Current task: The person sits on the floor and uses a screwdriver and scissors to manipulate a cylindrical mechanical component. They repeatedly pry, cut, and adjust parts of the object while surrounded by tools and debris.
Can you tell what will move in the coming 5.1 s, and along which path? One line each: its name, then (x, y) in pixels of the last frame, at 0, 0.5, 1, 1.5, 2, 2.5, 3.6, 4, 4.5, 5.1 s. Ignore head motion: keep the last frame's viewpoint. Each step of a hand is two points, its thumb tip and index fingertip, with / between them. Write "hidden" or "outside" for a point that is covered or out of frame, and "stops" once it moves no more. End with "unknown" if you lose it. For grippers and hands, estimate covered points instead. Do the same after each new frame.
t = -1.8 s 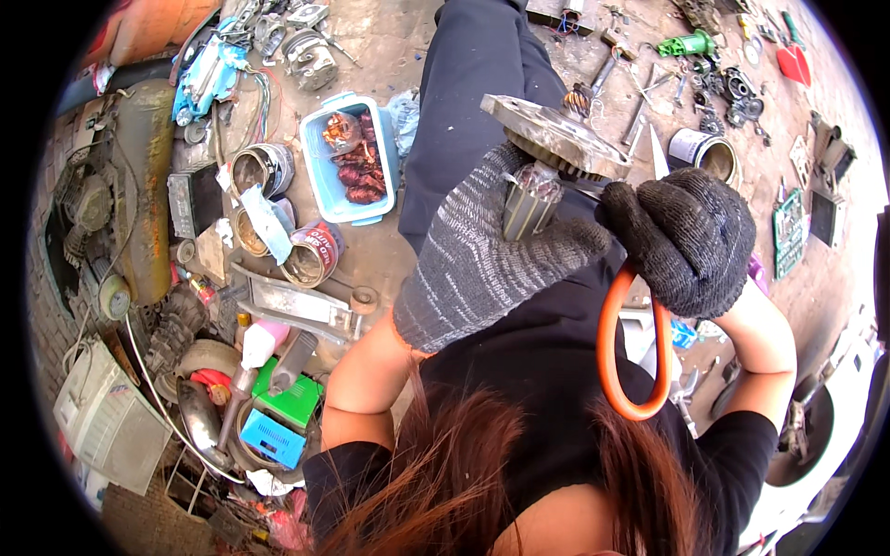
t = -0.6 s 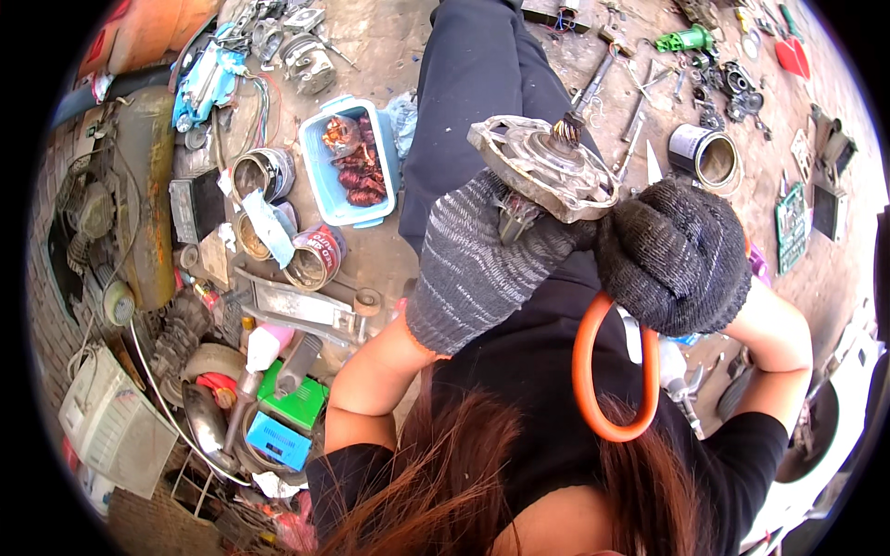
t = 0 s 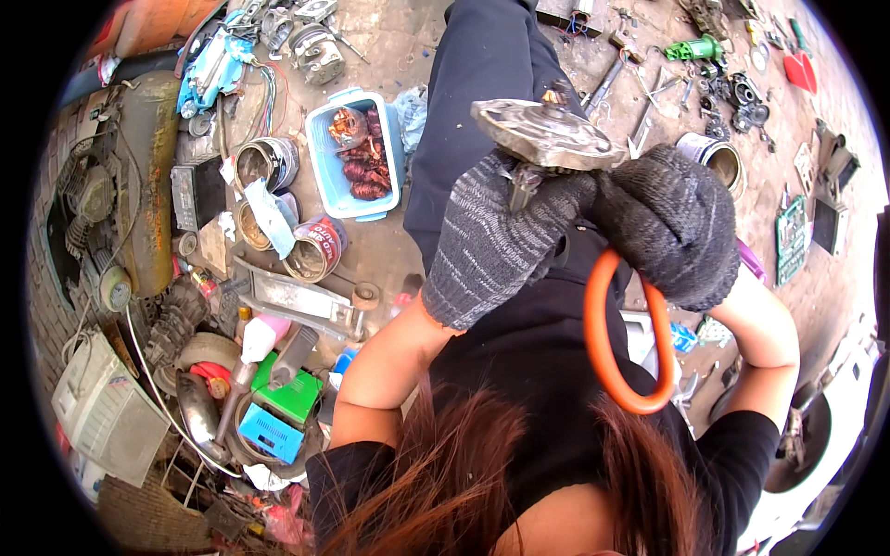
motor armature with metal end plate: (538, 156) (557, 168) (557, 169) (555, 180) (546, 168) (540, 166) (520, 146) (538, 166) (545, 171) (547, 182)
orange-handled scissors: (619, 285) (629, 306) (623, 309) (617, 323) (609, 304) (605, 300) (604, 265) (618, 306) (630, 312) (627, 311)
left hand: (577, 189)/(571, 158) (595, 213)/(588, 166) (591, 215)/(587, 167) (598, 239)/(576, 160) (582, 213)/(576, 160) (585, 209)/(572, 158) (576, 194)/(564, 164) (596, 233)/(586, 187) (597, 245)/(587, 184) (596, 232)/(584, 179)
right hand: (612, 232)/(591, 203) (639, 256)/(616, 228) (639, 269)/(619, 234) (634, 281)/(604, 259) (622, 271)/(596, 246) (619, 263)/(586, 240) (617, 225)/(594, 178) (633, 256)/(601, 212) (623, 276)/(597, 246) (640, 277)/(610, 241)

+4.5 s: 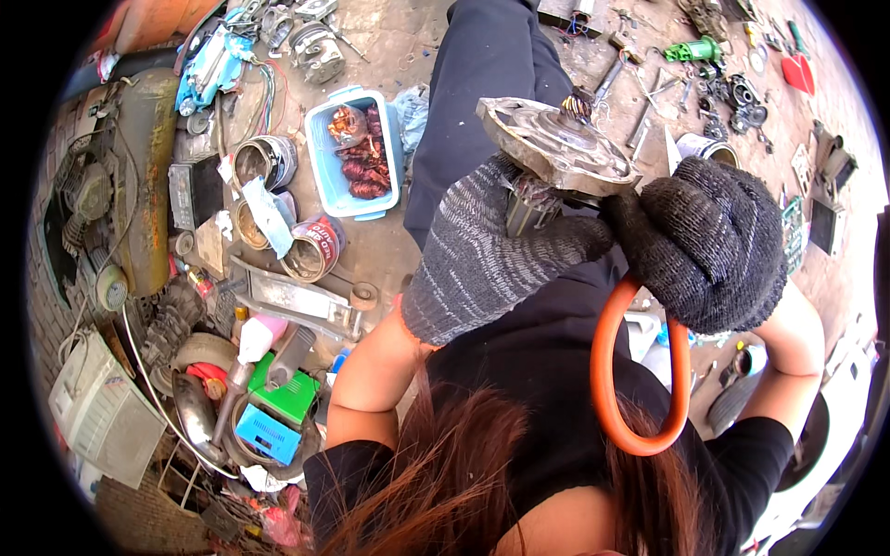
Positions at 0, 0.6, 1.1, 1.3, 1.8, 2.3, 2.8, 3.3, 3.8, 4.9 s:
motor armature with metal end plate: (548, 168) (550, 180) (533, 184) (533, 177) (540, 182) (531, 180) (526, 168) (526, 164) (520, 162) (502, 163)
orange-handled scissors: (634, 309) (631, 307) (607, 298) (615, 299) (632, 311) (607, 304) (615, 288) (601, 287) (597, 271) (568, 265)
left hand: (601, 241)/(590, 181) (600, 229)/(586, 176) (580, 224)/(573, 185) (585, 223)/(576, 183) (588, 232)/(579, 174) (576, 223)/(565, 171) (571, 216)/(564, 172) (572, 213)/(567, 168) (564, 201)/(552, 164) (542, 194)/(532, 163)
right hand: (627, 273)/(601, 243) (643, 274)/(614, 238) (625, 270)/(597, 232) (627, 264)/(599, 230) (637, 270)/(614, 243) (628, 272)/(597, 228) (617, 252)/(589, 214) (618, 253)/(589, 208) (609, 237)/(581, 199) (588, 233)/(552, 188)

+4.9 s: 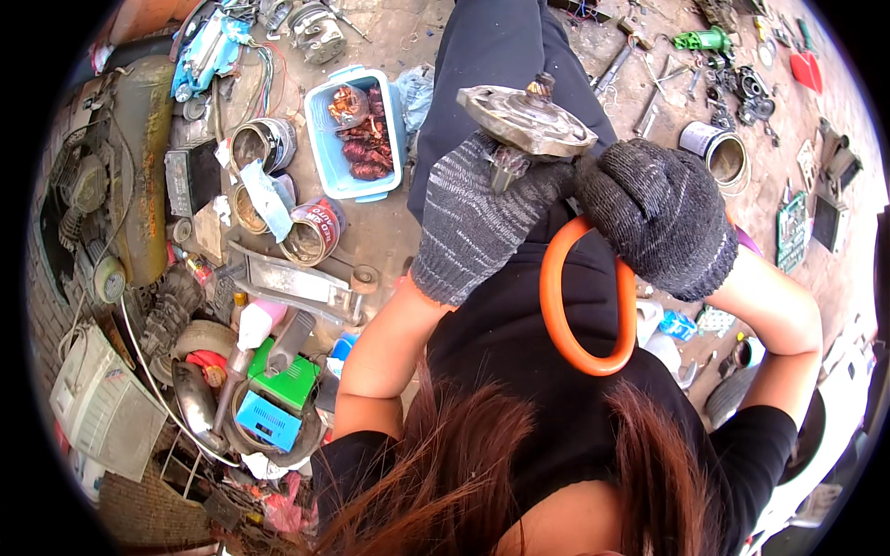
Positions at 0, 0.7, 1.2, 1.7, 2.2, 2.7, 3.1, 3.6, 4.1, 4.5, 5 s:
motor armature with metal end plate: (520, 140) (537, 134) (536, 144) (527, 132) (536, 117) (541, 128) (539, 113) (562, 124) (573, 126) (587, 132) (585, 139)
orange-handled scissors: (587, 250) (622, 264) (607, 254) (594, 234) (617, 232) (600, 231) (634, 225) (658, 211) (668, 195) (663, 192) (650, 198)
left hand: (562, 175)/(551, 143) (589, 184)/(569, 130) (580, 183)/(572, 145) (569, 173)/(569, 147) (580, 160)/(570, 132) (581, 162)/(567, 128) (586, 162)/(564, 115) (618, 193)/(587, 105) (624, 196)/(593, 117) (638, 199)/(612, 123) (633, 197)/(615, 142)
right hand: (607, 217)/(573, 169) (634, 227)/(597, 175) (618, 227)/(593, 183) (601, 199)/(578, 160) (621, 195)/(597, 150) (612, 198)/(593, 156) (609, 193)/(600, 144) (619, 199)/(623, 162) (649, 222)/(639, 178) (641, 196)/(649, 170) (631, 188)/(632, 176)

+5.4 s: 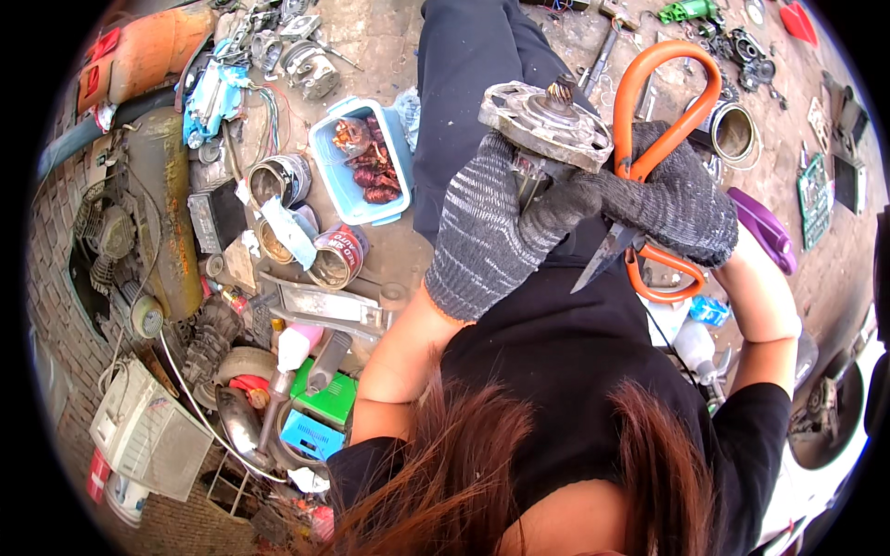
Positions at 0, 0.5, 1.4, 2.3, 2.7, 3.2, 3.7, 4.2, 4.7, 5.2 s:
motor armature with metal end plate: (538, 146) (543, 145) (518, 118) (531, 53) (551, 68) (575, 83) (569, 80) (566, 79) (562, 95) (577, 54)
orange-handled scissors: (633, 188) (632, 192) (716, 101) (606, 96) stops
green-handled long-nose pliers: hidden hidden hidden (623, 193) (621, 192) (668, 162) (636, 201) (633, 179) (632, 172) (641, 136)
left hand: (589, 197)/(566, 132) (589, 194)/(573, 139) (549, 137)/(539, 122) (551, 61)/(537, 51) (591, 98)/(561, 64) (597, 135)/(584, 72) (576, 130)/(548, 56) (570, 129)/(550, 66) (552, 82)/(568, 90) (570, 37)/(585, 51)
right hand: (596, 192)/(590, 161) (593, 190)/(574, 162) (686, 80)/(676, 93) (630, 195)/(642, 194) (620, 206)/(626, 205) (678, 195)/(675, 204) (674, 244)/(650, 223) (663, 236)/(645, 223) (646, 219)/(640, 204) (646, 187)/(646, 179)

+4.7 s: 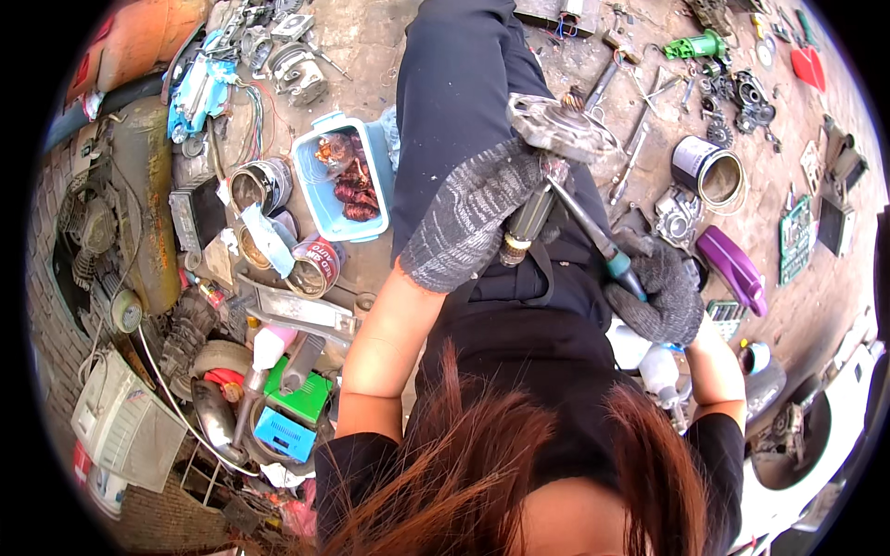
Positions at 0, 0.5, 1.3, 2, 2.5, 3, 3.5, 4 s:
motor armature with metal end plate: (548, 172) (572, 130) outside (565, 77) (593, 96) (593, 98) (612, 106) (542, 69)
green-handled long-nose pliers: (606, 247) (622, 210) (667, 275) (649, 223) (615, 223) (619, 206) (626, 204) (628, 261)
left hand: (540, 165)/(556, 160) (568, 111)/(580, 125) outside (533, 46)/(574, 49) (562, 76)/(584, 56) (576, 73)/(607, 68) (601, 72)/(613, 74) (509, 34)/(559, 40)
right hand: (613, 293)/(610, 276) (618, 261)/(621, 249) (659, 313)/(640, 309) (648, 291)/(643, 279) (624, 300)/(607, 279) (632, 279)/(602, 253) (622, 275)/(603, 259) (636, 328)/(634, 293)

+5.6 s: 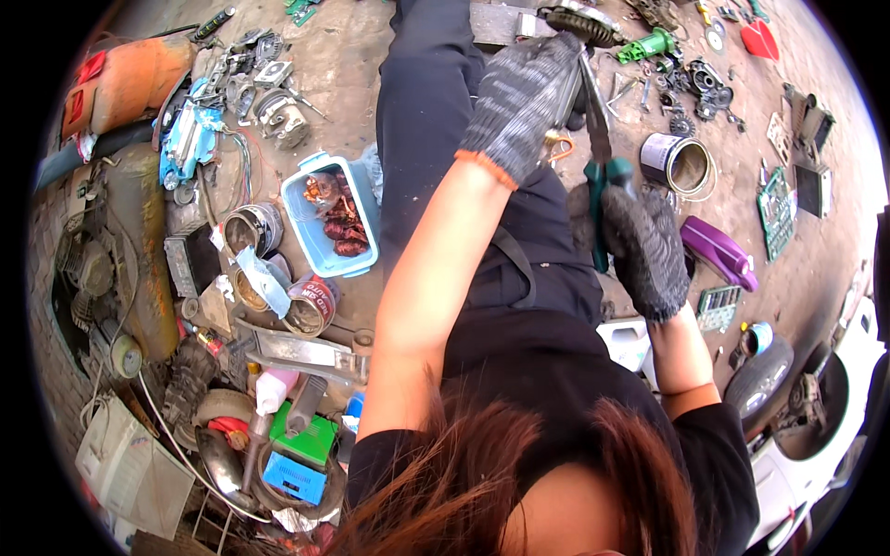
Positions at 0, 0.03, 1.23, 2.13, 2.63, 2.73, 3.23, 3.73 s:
motor armature with metal end plate: (574, 58) (581, 57) (485, 63) (538, 103) (534, 100) (536, 99) (540, 95) (542, 103)
green-handled long-nose pliers: (602, 150) (606, 146) (652, 199) (591, 229) (588, 225) (588, 226) (588, 226) (585, 238)
left hand: (573, 54)/(583, 61) (578, 49)/(589, 64) (458, 33)/(501, 36) outside (484, 60)/(528, 47) (508, 90)/(536, 59) (564, 152)/(550, 70) (561, 151)/(552, 72)
right hand: (614, 194)/(582, 204) (618, 184)/(582, 197) (654, 246)/(645, 211) (615, 287)/(603, 242) (614, 281)/(613, 276) (614, 284)/(613, 285) (615, 289)/(615, 270) (611, 311)/(620, 301)

